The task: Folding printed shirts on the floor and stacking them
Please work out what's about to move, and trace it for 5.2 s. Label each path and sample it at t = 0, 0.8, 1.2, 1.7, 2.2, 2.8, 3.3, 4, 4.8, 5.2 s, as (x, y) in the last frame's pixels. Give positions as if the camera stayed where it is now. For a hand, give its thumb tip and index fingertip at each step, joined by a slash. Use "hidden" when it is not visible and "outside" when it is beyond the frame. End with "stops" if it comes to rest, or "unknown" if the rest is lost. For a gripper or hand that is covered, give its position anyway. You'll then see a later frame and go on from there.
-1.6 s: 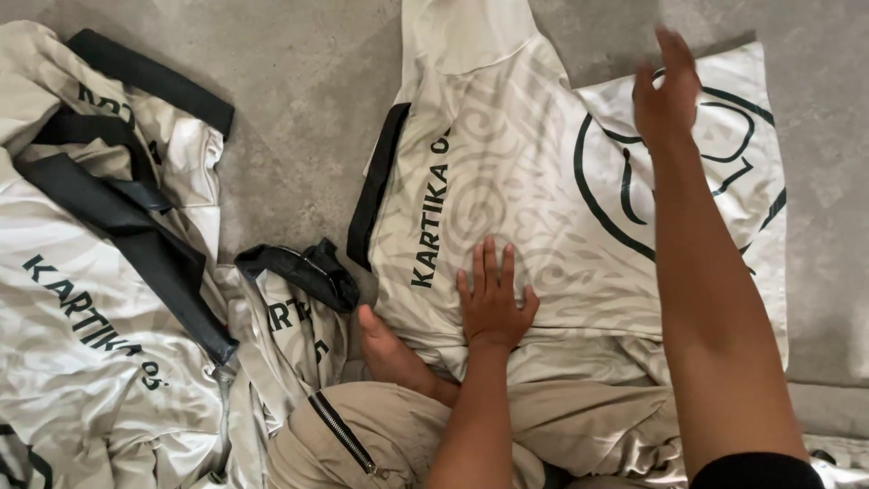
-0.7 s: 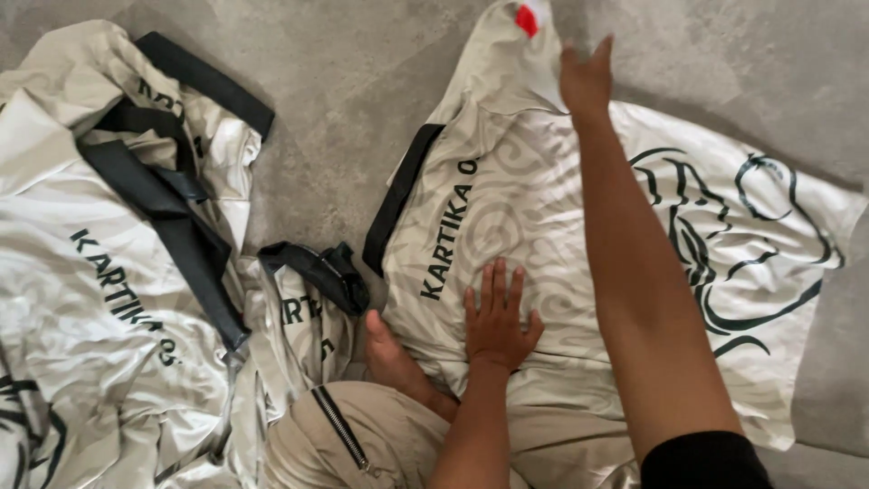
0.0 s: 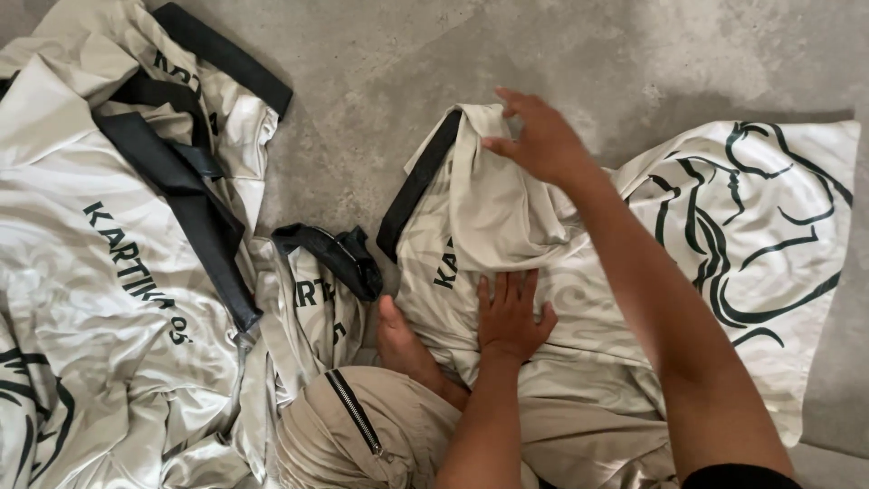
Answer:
white long-sleeved printed shirt with dark collar: (618, 258) (609, 240) (609, 225) (622, 237) (625, 207) (649, 156) (642, 143) (644, 177) (650, 183) (649, 192)
left hand: (548, 308)/(535, 267) (548, 306)/(535, 260) (549, 307)/(535, 261) (555, 316)/(543, 268) (548, 121)/(544, 85) (574, 106)/(569, 50) (596, 110)/(586, 49) (465, 304)/(465, 249) (495, 307)/(483, 296) (493, 319)/(479, 298)
right hand: (488, 150)/(496, 94) (622, 30)/outside (766, 182)/(799, 165) (801, 248)/(830, 246) (798, 188)/(830, 180) (779, 162)/(817, 133) (775, 175)/(818, 148) (740, 317)/(773, 309) (830, 353)/(823, 349) (854, 375)/(851, 375)

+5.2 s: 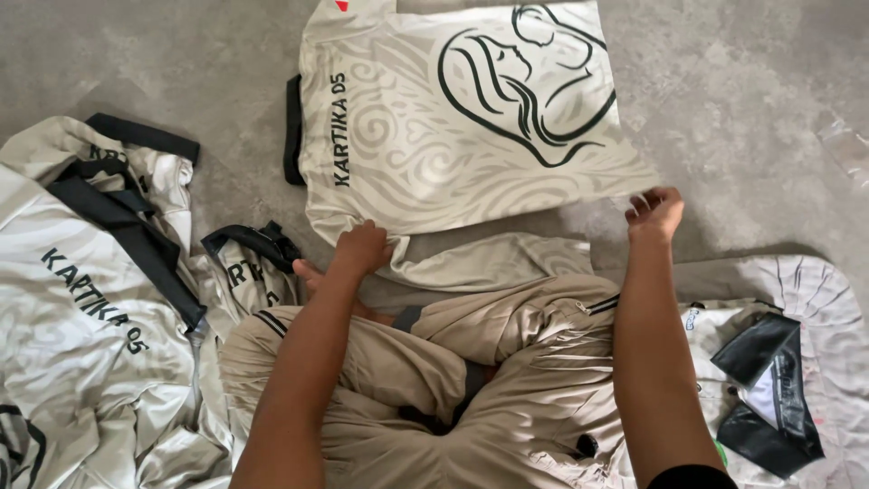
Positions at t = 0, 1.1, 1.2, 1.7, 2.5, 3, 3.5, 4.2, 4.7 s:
white long-sleeved printed shirt with dark collar: (455, 115) (434, 130) (430, 135) (420, 145) (421, 132) (450, 116) (456, 112) (460, 124) (442, 127)
left hand: (393, 249)/(381, 242) (350, 240)/(354, 231) (360, 248)/(361, 248) (350, 310)/(339, 295) (315, 237)/(325, 248) (390, 226)/(399, 214) (417, 235)/(412, 222) (394, 225)/(389, 209) (405, 238)/(349, 231)
right hand: (655, 191)/(656, 193) (400, 326)/(412, 309) (399, 320)/(399, 310) (401, 329)/(395, 305) (374, 121)/(389, 104) (589, 197)/(604, 186) (625, 213)/(627, 217) (630, 198)/(642, 187) (437, 211)/(438, 199)

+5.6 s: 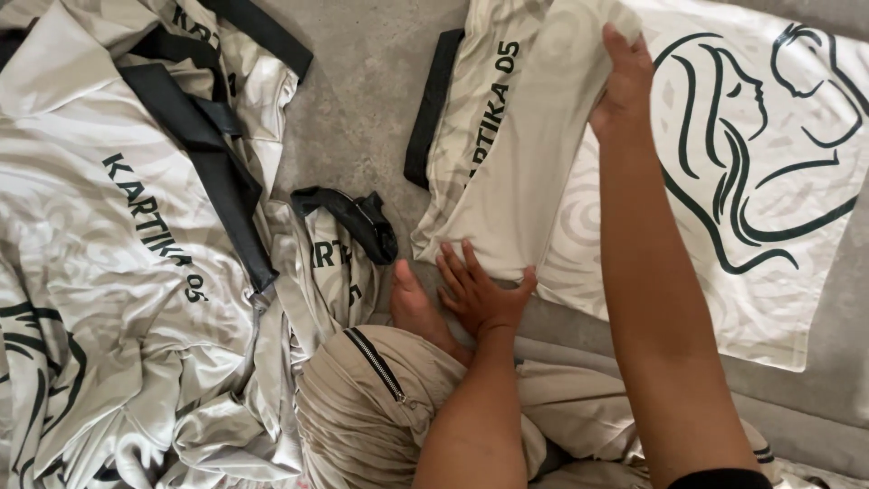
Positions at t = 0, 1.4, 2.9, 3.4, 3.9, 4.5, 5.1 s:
white long-sleeved printed shirt with dark collar: (631, 149) (645, 175) (657, 174) (651, 165) (656, 172) (648, 173) (636, 169)
left hand: (530, 272)/(463, 242) (529, 296)/(470, 265) (506, 278)/(515, 255) (495, 280)/(496, 269) (519, 293)/(526, 279) (410, 247)/(409, 228) (393, 208)/(389, 228)
right hand: (605, 26)/(608, 18) (779, 292)/(756, 312) (734, 330)/(730, 330) (750, 328)/(755, 320) (673, 342)/(675, 326) (566, 315)/(572, 292) (588, 319)/(585, 308)

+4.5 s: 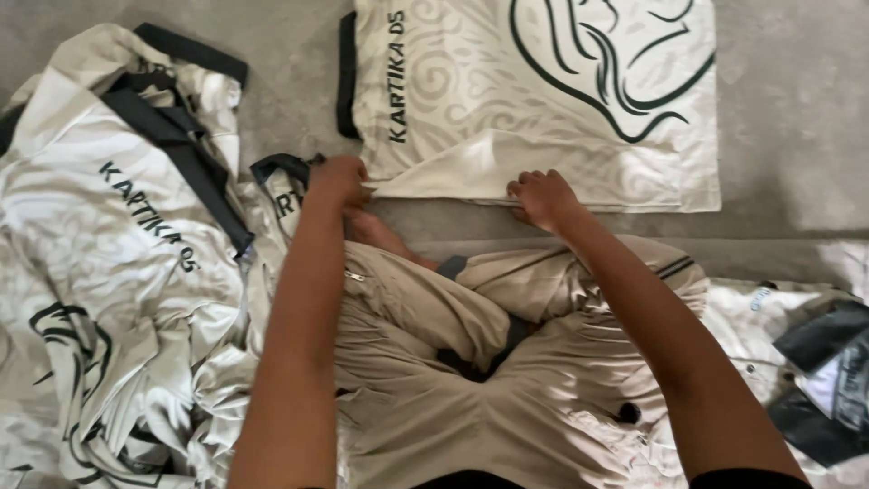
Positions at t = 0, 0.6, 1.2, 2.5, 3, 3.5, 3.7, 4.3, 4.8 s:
left hand: (368, 193)/(364, 179) (348, 169)/(348, 184) (452, 194)/(453, 187) (482, 196)/(483, 193) (478, 189)/(479, 188) (473, 192)/(473, 187) (464, 194)/(462, 187) (453, 186)/(449, 177) (469, 147)/(460, 138)
right hand: (512, 212)/(513, 193) (532, 210)/(528, 204) (639, 183)/(646, 171) (608, 209)/(614, 191) (600, 199)/(606, 182) (632, 191)/(631, 186) (640, 191)/(639, 183) (650, 192)/(645, 186) (675, 165)/(663, 151)

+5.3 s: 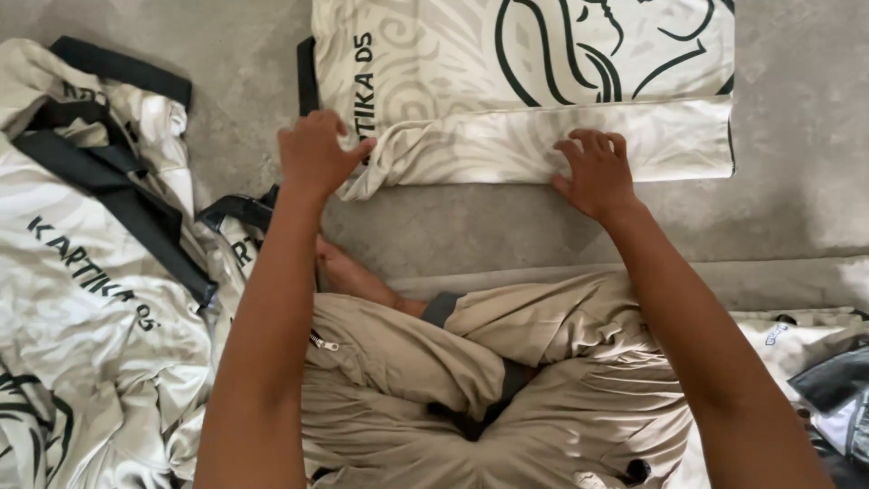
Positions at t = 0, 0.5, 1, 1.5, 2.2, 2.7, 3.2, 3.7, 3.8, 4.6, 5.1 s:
white long-sleeved printed shirt with dark collar: (516, 75) (506, 81) (507, 94) (518, 93) (521, 96) (522, 96) (525, 93) (530, 93) (525, 97) (511, 98) (513, 95)
left hand: (369, 143)/(340, 140) (359, 175)/(348, 178) (345, 177)/(328, 169) (419, 192)/(421, 170) (459, 153)/(452, 141) (461, 150)/(452, 143) (463, 152)/(450, 144) (395, 136)/(385, 119) (364, 147)/(354, 137) (322, 182)/(314, 176) (393, 194)/(366, 148)
right hand: (555, 176)/(561, 149) (584, 185)/(578, 175) (584, 190)/(588, 181) (676, 160)/(698, 141) (723, 161)/(733, 163) (723, 174)/(733, 181) (727, 140)/(747, 136) (680, 138)/(704, 115) (629, 152)/(646, 122) (566, 203)/(565, 185) (571, 186)/(593, 157)

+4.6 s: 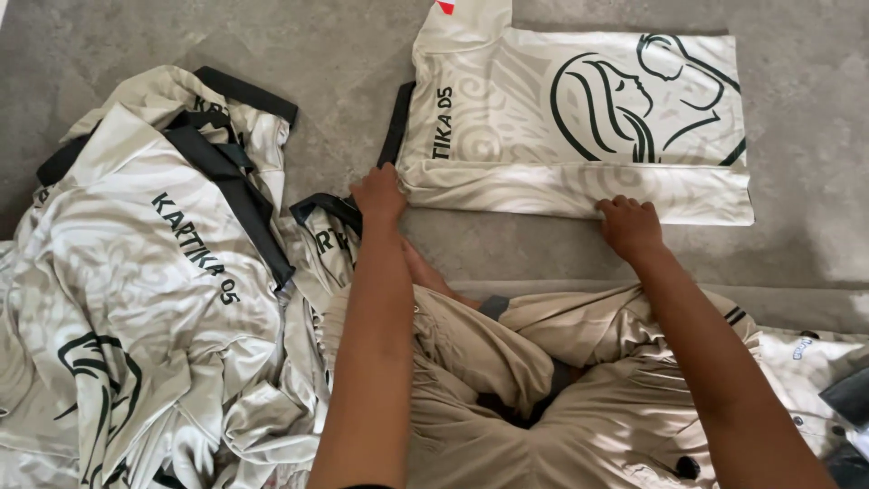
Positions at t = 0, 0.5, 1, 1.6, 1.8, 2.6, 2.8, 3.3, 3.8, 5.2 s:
white long-sleeved printed shirt with dark collar: (563, 129) (566, 126) (569, 157) (563, 172) (564, 167) (535, 137) (541, 141) (531, 127) (551, 146) (547, 155)
left hand: (400, 187)/(393, 181) (460, 199)/(439, 162) (468, 218)/(426, 181) (459, 219)/(417, 198) (454, 197)/(425, 186) (465, 95)/(446, 74) (466, 99)/(447, 72) (469, 100)/(451, 74) (426, 112)/(452, 102) (441, 134)/(439, 117)
right hand: (603, 221)/(601, 209) (611, 204)/(628, 183) (616, 231)/(627, 219) (609, 246)/(623, 234) (612, 225)/(624, 220) (452, 72)/(450, 49) (485, 34)/(501, 12) outside (573, 80)/(537, 92) (514, 169)/(518, 151)

